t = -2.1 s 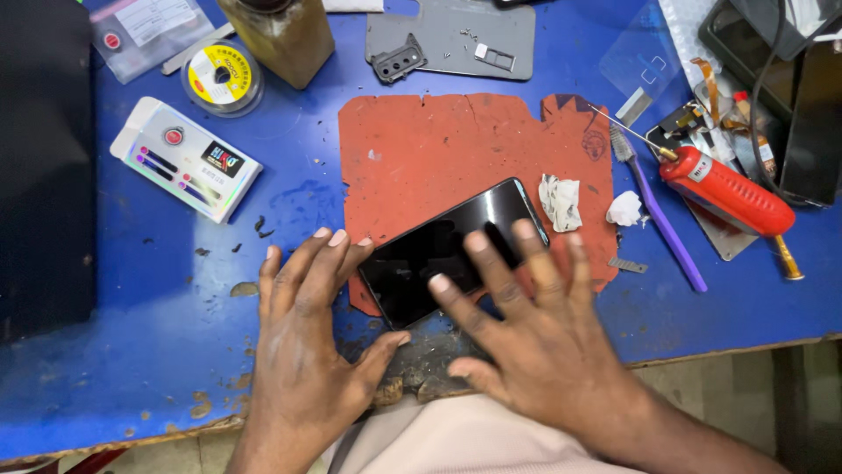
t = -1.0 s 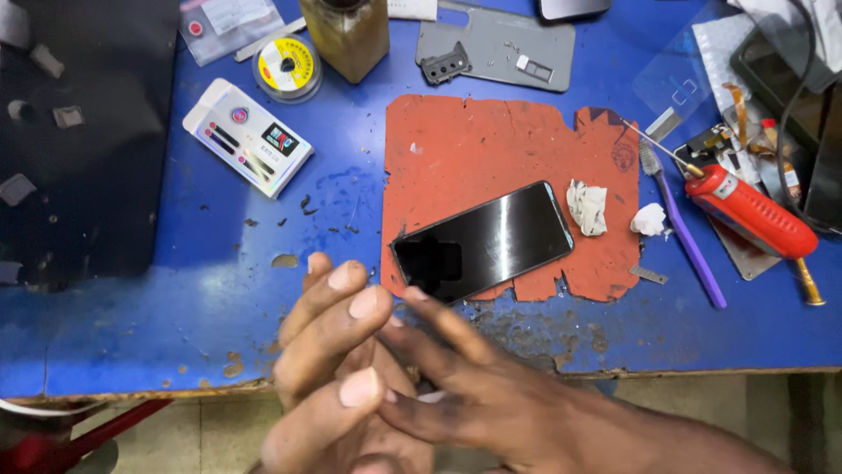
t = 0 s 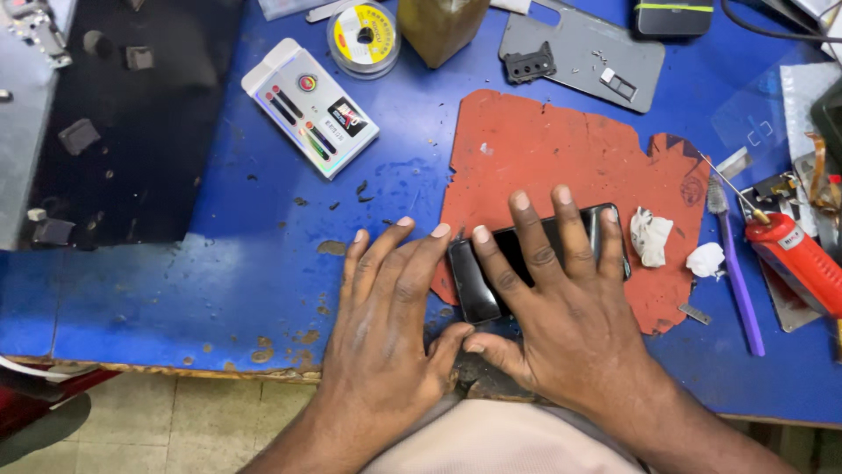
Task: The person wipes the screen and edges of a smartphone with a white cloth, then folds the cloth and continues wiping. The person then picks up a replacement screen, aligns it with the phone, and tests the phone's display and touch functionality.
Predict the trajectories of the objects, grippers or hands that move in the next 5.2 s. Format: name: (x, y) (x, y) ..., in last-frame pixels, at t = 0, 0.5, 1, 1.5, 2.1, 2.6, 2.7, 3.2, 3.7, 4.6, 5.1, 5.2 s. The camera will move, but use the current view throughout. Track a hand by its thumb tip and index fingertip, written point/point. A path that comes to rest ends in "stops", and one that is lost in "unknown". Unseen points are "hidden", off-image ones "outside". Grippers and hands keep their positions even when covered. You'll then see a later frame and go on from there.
left hand: (462, 330)/(439, 230) (465, 329)/(437, 226) (466, 329)/(435, 222) (464, 330)/(437, 229) (466, 336)/(432, 247) (373, 424)/(368, 303) (387, 394)/(372, 291) (374, 333)/(361, 266) (380, 318)/(367, 253) (544, 450)/(531, 318) (409, 385)/(382, 288) (412, 367)/(385, 278)
right hand: (463, 346)/(479, 235) (468, 350)/(456, 257) (485, 392)/(469, 298) (502, 386)/(494, 307) (622, 339)/(643, 268) (499, 432)/(485, 326) (481, 394)/(486, 291) (574, 325)/(602, 244) (461, 345)/(475, 239) (450, 412)/(425, 325) (503, 377)/(509, 288) (530, 364)/(540, 280)

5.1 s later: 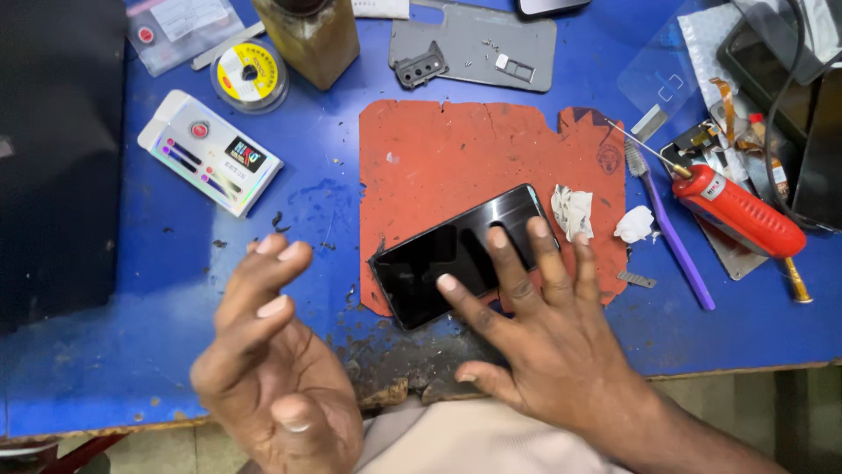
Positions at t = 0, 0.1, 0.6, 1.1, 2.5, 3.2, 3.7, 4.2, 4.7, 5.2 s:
smartphone body: (463, 255) (463, 255) (463, 255) (467, 257) (477, 247) (492, 278) stops
replacement phone screen: (463, 255) (463, 255) (463, 255) (467, 257) (477, 247) (492, 278) stops
black-rimmed glass screen protector: hidden hidden (826, 12) (826, 12) (826, 12) (826, 12) outside (806, 124) (760, 388) outside
left hand: (287, 412)/(272, 319) (289, 393)/(274, 308) (432, 341)/(366, 253) (425, 329)/(384, 240) (406, 312)/(369, 214) (258, 334)/(237, 295) (295, 357)/(279, 335) (364, 422)/(369, 378) (565, 372)/(570, 353) (683, 327)/(698, 314)
right hand: (454, 374)/(444, 286) (480, 356)/(475, 272) (527, 309)/(536, 225) (597, 188)/(622, 104) (639, 283)/(640, 257) outside (783, 24)/outside unknown

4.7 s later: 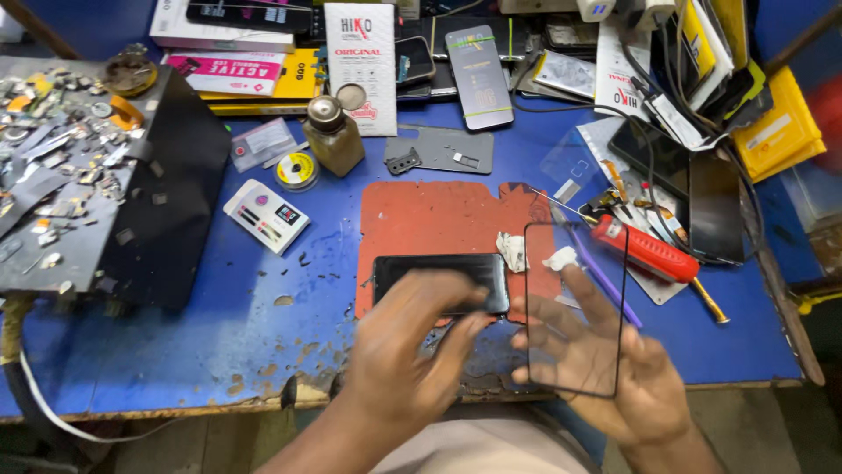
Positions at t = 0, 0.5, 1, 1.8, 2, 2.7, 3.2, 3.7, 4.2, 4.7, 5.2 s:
black-rimmed glass screen protector: (575, 309) (586, 353) (586, 335) (578, 303) (574, 298) (568, 285) (713, 151) (841, 153) (446, 268) (465, 180) (485, 127)
clear backing film: hidden hidden hidden hidden hidden (552, 294) (696, 234) (548, 68) hidden hidden hidden
left hand: (471, 324)/(467, 302) (532, 281)/(530, 265) (534, 274)/(534, 257) (530, 251)/(531, 239) (526, 249)/(526, 236) (529, 233)/(523, 217) (638, 292)/(643, 262) (559, 95)/(543, 100) (319, 248)/(324, 238) (312, 307)/(313, 291) (306, 312)/(304, 297)
right hand: (634, 333)/(568, 270) (621, 408)/(581, 333) (612, 397)/(576, 326) (609, 368)/(567, 307) (605, 365)/(566, 304) (596, 353)/(562, 285) (743, 208)/(692, 165) (835, 209)/outside (483, 323)/(464, 273) (562, 233)/(525, 210) (585, 196)/(564, 160)

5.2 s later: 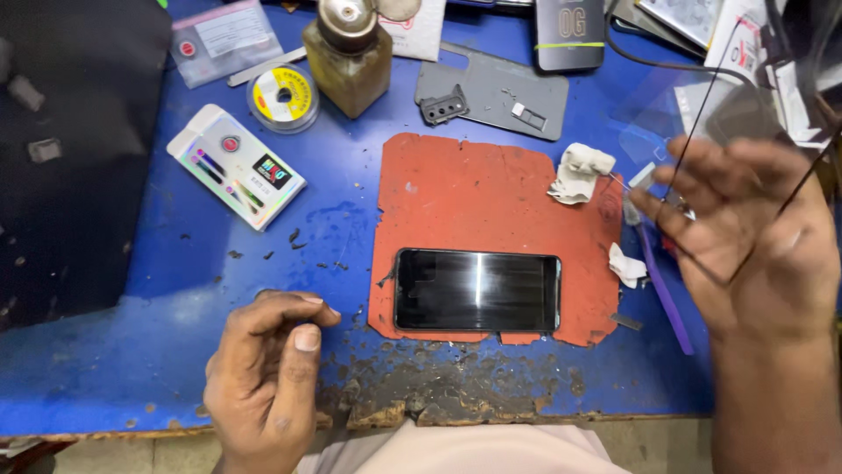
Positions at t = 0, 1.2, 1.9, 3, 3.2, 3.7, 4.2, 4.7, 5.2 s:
black-rimmed glass screen protector: (743, 178) (474, 287) (463, 287) (468, 288) (469, 288) (470, 287) (471, 288) (475, 290) (477, 293)
left hand: (308, 326)/(305, 304) (359, 319)/(364, 294) (405, 344)/(385, 260) (417, 330)/(397, 240) (417, 331)/(397, 239) (418, 330)/(398, 240) (417, 329)/(397, 238) (418, 330)/(394, 249) (416, 334)/(388, 253)
right hand: (749, 248)/(718, 176) (506, 342)/(483, 286) (505, 345)/(481, 289) (500, 346)/(479, 289) (499, 345)/(479, 289) (499, 348)/(478, 289) (500, 348)/(479, 290) (627, 285)/(631, 269) (579, 341)/(572, 312)

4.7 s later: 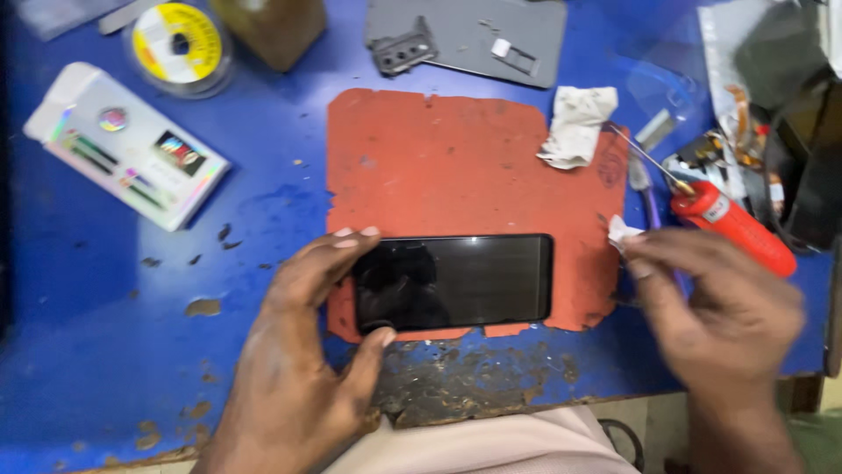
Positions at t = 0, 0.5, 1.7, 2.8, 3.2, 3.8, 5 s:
smartphone body: (453, 283) (456, 283) (676, 313) (743, 369) (750, 372) (781, 389) (370, 353)
replacement phone screen: (453, 283) (449, 282) (642, 293) (630, 289) (645, 298) (676, 307) (463, 246)
left hand: (389, 330)/(347, 244) (387, 333)/(341, 249) (695, 402)/(841, 297) (658, 420)/(737, 302) (664, 427)/(697, 292) (665, 426)/(684, 289) (311, 334)/(319, 203)
right hand: (631, 259)/(636, 242) (573, 322)/(566, 293) (584, 357)/(644, 221) (602, 360)/(671, 222) (614, 369)/(701, 229) (651, 383)/(743, 234) (453, 331)/(472, 172)

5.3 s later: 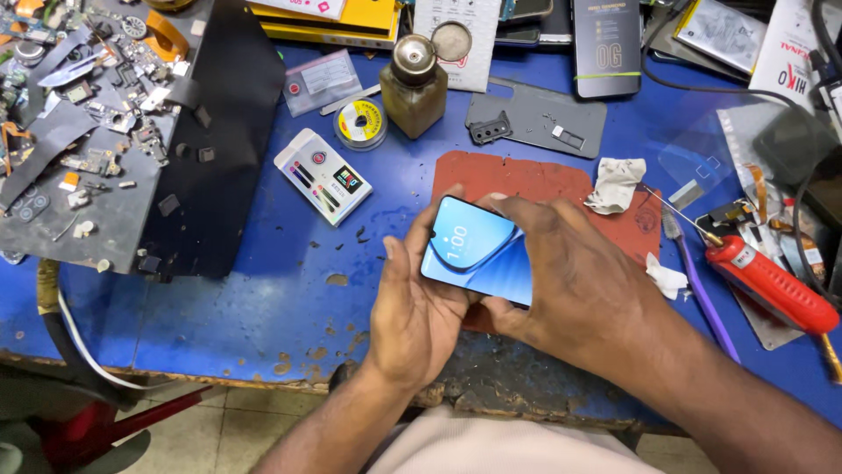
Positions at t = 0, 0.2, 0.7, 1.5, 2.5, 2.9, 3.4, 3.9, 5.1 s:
replacement phone screen: (493, 259) (514, 262) (520, 272) (511, 272) (506, 256) (516, 247) (499, 245) stops
left hand: (382, 239)/(454, 199) (419, 219)/(448, 197) (502, 297)/(513, 225) (494, 305)/(508, 232) (393, 227)/(460, 192) (423, 210)/(453, 192) (399, 223)/(491, 201) (397, 220)/(481, 198) (399, 225)/(469, 193)
right hand: (495, 309)/(504, 198) (507, 312)/(530, 204) (513, 320)/(542, 229) (508, 324)/(531, 226) (501, 306)/(532, 205) (505, 306)/(557, 205) (489, 300)/(539, 201) (526, 205)/(514, 163) (497, 212)/(473, 146)

